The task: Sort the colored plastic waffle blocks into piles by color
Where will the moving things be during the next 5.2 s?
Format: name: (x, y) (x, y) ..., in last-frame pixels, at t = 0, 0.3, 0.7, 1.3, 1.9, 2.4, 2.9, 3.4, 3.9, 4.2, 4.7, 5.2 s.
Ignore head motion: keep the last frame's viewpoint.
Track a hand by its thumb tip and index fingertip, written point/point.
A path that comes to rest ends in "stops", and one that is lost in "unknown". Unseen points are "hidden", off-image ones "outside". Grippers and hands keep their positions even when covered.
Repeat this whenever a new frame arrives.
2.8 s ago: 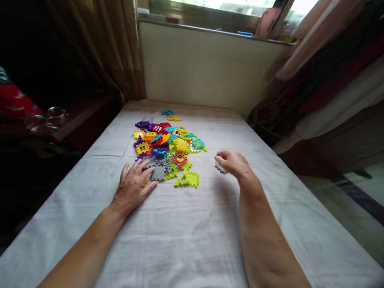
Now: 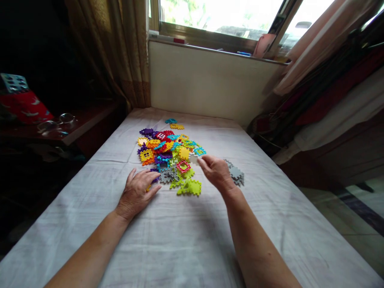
gray solid square block: (194, 159) (233, 163) (229, 167) (229, 167) (229, 167) hidden hidden hidden hidden hidden hidden hidden
gray open waffle block: (169, 174) (169, 174) (169, 174) (171, 182) (244, 164) hidden hidden hidden hidden hidden hidden hidden
gray window block: hidden hidden hidden (168, 184) (168, 184) (168, 184) (166, 181) (232, 164) hidden hidden hidden hidden
small gray waffle block: hidden hidden hidden hidden hidden hidden hidden (170, 177) (170, 177) (170, 177) (170, 177) (228, 163)
yellow window block: hidden hidden hidden hidden hidden hidden (149, 188) (147, 188) (138, 192) stops
left hand: (159, 186)/(161, 175) (160, 189)/(164, 182) (160, 189)/(161, 189) (160, 189)/(161, 190) (160, 188)/(161, 190) (160, 188)/(162, 189) (160, 185)/(159, 186) (155, 183)/(158, 178) (166, 183)/(168, 175) (165, 181)/(165, 181) (166, 184)/(164, 181) (168, 176)/(168, 171)
right hand: (199, 160)/(199, 167) (238, 161)/(235, 168) (233, 160)/(234, 160) (177, 188)/(172, 182) (244, 168)/(243, 167) (224, 161)/(222, 162) (171, 188)/(170, 186) (237, 161)/(236, 166) (251, 161)/(248, 159) (249, 156)/(246, 155) (187, 169)/(186, 166) (232, 162)/(227, 160)

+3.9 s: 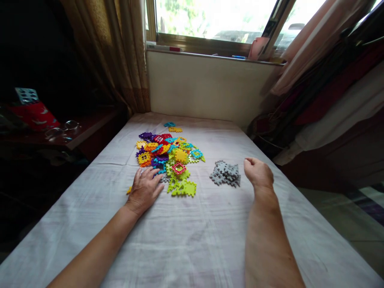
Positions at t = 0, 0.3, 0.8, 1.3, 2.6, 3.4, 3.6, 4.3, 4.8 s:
small gray waffle block: (164, 178) (164, 178) (164, 178) (222, 164) hidden hidden hidden hidden hidden
pile of gray blocks: (226, 174) (226, 174) (226, 174) (226, 174) (226, 174) (226, 174) (226, 174) (224, 169) (227, 153)
left hand: (162, 184)/(164, 177) (160, 183)/(161, 183) (160, 185)/(158, 183) (164, 177)/(164, 173) (162, 167)/(153, 165) (180, 183)/(176, 171) (185, 184)/(182, 169) (136, 175)/(137, 166) (132, 174)/(133, 166)
right hand: (246, 162)/(244, 160) (243, 157)/(240, 156) (180, 171)/(180, 168) (226, 163)/(223, 162) (230, 159)/(229, 157) (189, 170)/(189, 165) (193, 172)/(188, 165) (212, 173)/(226, 161) (217, 155)/(226, 149)

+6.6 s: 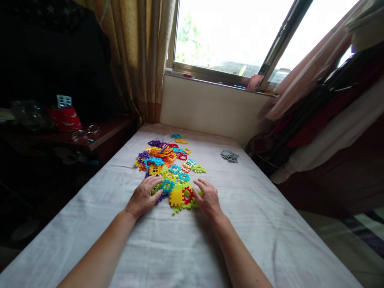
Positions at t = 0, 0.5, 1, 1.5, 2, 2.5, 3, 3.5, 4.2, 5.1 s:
lime green triangle block: hidden hidden (192, 198) (192, 199) (195, 201) (185, 201) (204, 190) (229, 186) (225, 181) hidden
lime green solid square block: hidden hidden (187, 185) (187, 185) (187, 185) (187, 185) (187, 185) (187, 185) (197, 183) (220, 181)
red square frame block: (188, 195) (164, 181) (164, 181) (164, 181) (164, 181) (164, 181) (164, 181) (164, 181) (167, 180) (170, 183)
left hand: (160, 189)/(162, 180) (174, 206)/(177, 194) (168, 204)/(171, 190) (168, 203)/(170, 199) (172, 206)/(175, 205) (176, 210)/(181, 204) (173, 207)/(177, 198) (172, 205)/(176, 196) (164, 190)/(165, 178) (166, 187)/(169, 177)
right hand: (193, 190)/(191, 183) (193, 196)/(193, 190) (191, 203)/(191, 190) (190, 203)/(190, 192) (195, 198)/(197, 191) (183, 206)/(183, 194) (200, 191)/(200, 187) (209, 182)/(210, 179) (196, 186)/(197, 178) (216, 183)/(220, 178)

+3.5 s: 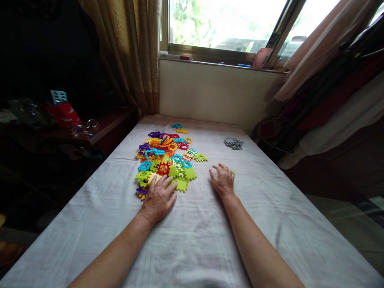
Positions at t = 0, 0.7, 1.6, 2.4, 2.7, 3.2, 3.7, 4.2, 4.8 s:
lime green solid square block: (190, 174) (199, 171) (223, 169) (224, 168) hidden hidden hidden hidden hidden
lime green solid square block: (181, 185) (181, 185) (181, 185) (199, 171) (224, 170) (225, 163) stops
red square frame block: (163, 170) (167, 169) (171, 172) (135, 166) (138, 168) (137, 167) (137, 168) (139, 168) hidden
lime green triangle block: hidden (170, 188) (170, 188) (170, 188) (170, 188) (170, 188) (169, 189) (216, 164) hidden
left hand: (174, 193)/(178, 185) (166, 179)/(166, 168) (168, 177)/(170, 166) (131, 165)/(131, 163) (132, 165)/(131, 161) (133, 166)/(134, 163) (135, 166)/(136, 163) (143, 167)/(142, 163) (154, 170)/(154, 164)
right hand: (211, 170)/(212, 167) (197, 174)/(199, 166) (218, 170)/(223, 165) (199, 176)/(202, 169) (221, 172)/(227, 169) (222, 165)/(228, 161) (170, 195)/(171, 185) (210, 166)/(218, 165) (211, 167)/(212, 164)

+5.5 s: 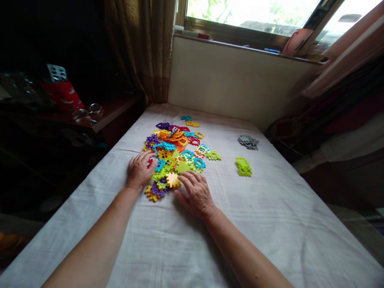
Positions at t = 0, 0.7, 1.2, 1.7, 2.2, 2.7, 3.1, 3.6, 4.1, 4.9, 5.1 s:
yellow solid square block: (172, 180) (183, 186) stops
lime green square frame block: hidden (168, 185) (171, 184) (247, 169) (247, 171) (250, 171) (250, 171) hidden hidden hidden hidden
lime green solid square block: (183, 168) (183, 168) (183, 168) (183, 168) (183, 168) (182, 169) (218, 159) (244, 168) (247, 168) stops
lime green window block: hidden hidden hidden (163, 172) (163, 172) (163, 172) (163, 172) (164, 169) (161, 170) (168, 164) (183, 172)
left hand: (155, 160)/(156, 156) (157, 162)/(157, 158) (157, 162)/(157, 157) (160, 163)/(159, 159) (157, 163)/(157, 159) (146, 161)/(150, 158) (168, 171)/(165, 163) (166, 173)/(168, 163) (164, 174)/(163, 159) (160, 160)/(159, 159) (176, 169)/(175, 169)
right hand: (176, 191)/(176, 179) (189, 195)/(184, 191) (175, 191)/(171, 188) (247, 170)/(246, 168) (242, 172)/(242, 168) (180, 174)/(182, 168) (215, 163)/(219, 156) (240, 168)/(244, 164) (203, 170)/(199, 169) (195, 174)/(191, 168) (190, 175)/(187, 172)

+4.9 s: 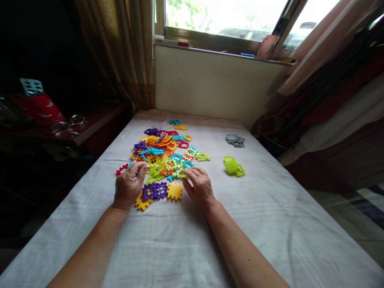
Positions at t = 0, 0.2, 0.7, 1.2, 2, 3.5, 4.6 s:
lime green window block: (154, 170) (169, 177) (203, 162) (222, 162) hidden hidden hidden
blue square frame block: (188, 165) (188, 165) (188, 165) (188, 165) (188, 165) (192, 166) (201, 173)
left hand: (146, 167)/(146, 166) (163, 174)/(163, 174) (162, 174)/(162, 169) (158, 173)/(158, 165) stops
right hand: (183, 178)/(179, 172) (178, 179)/(175, 176) (207, 163)/(206, 164) (218, 165)/(222, 158) (217, 157)/(216, 152) (194, 169)/(192, 169) (245, 164)/(251, 163)

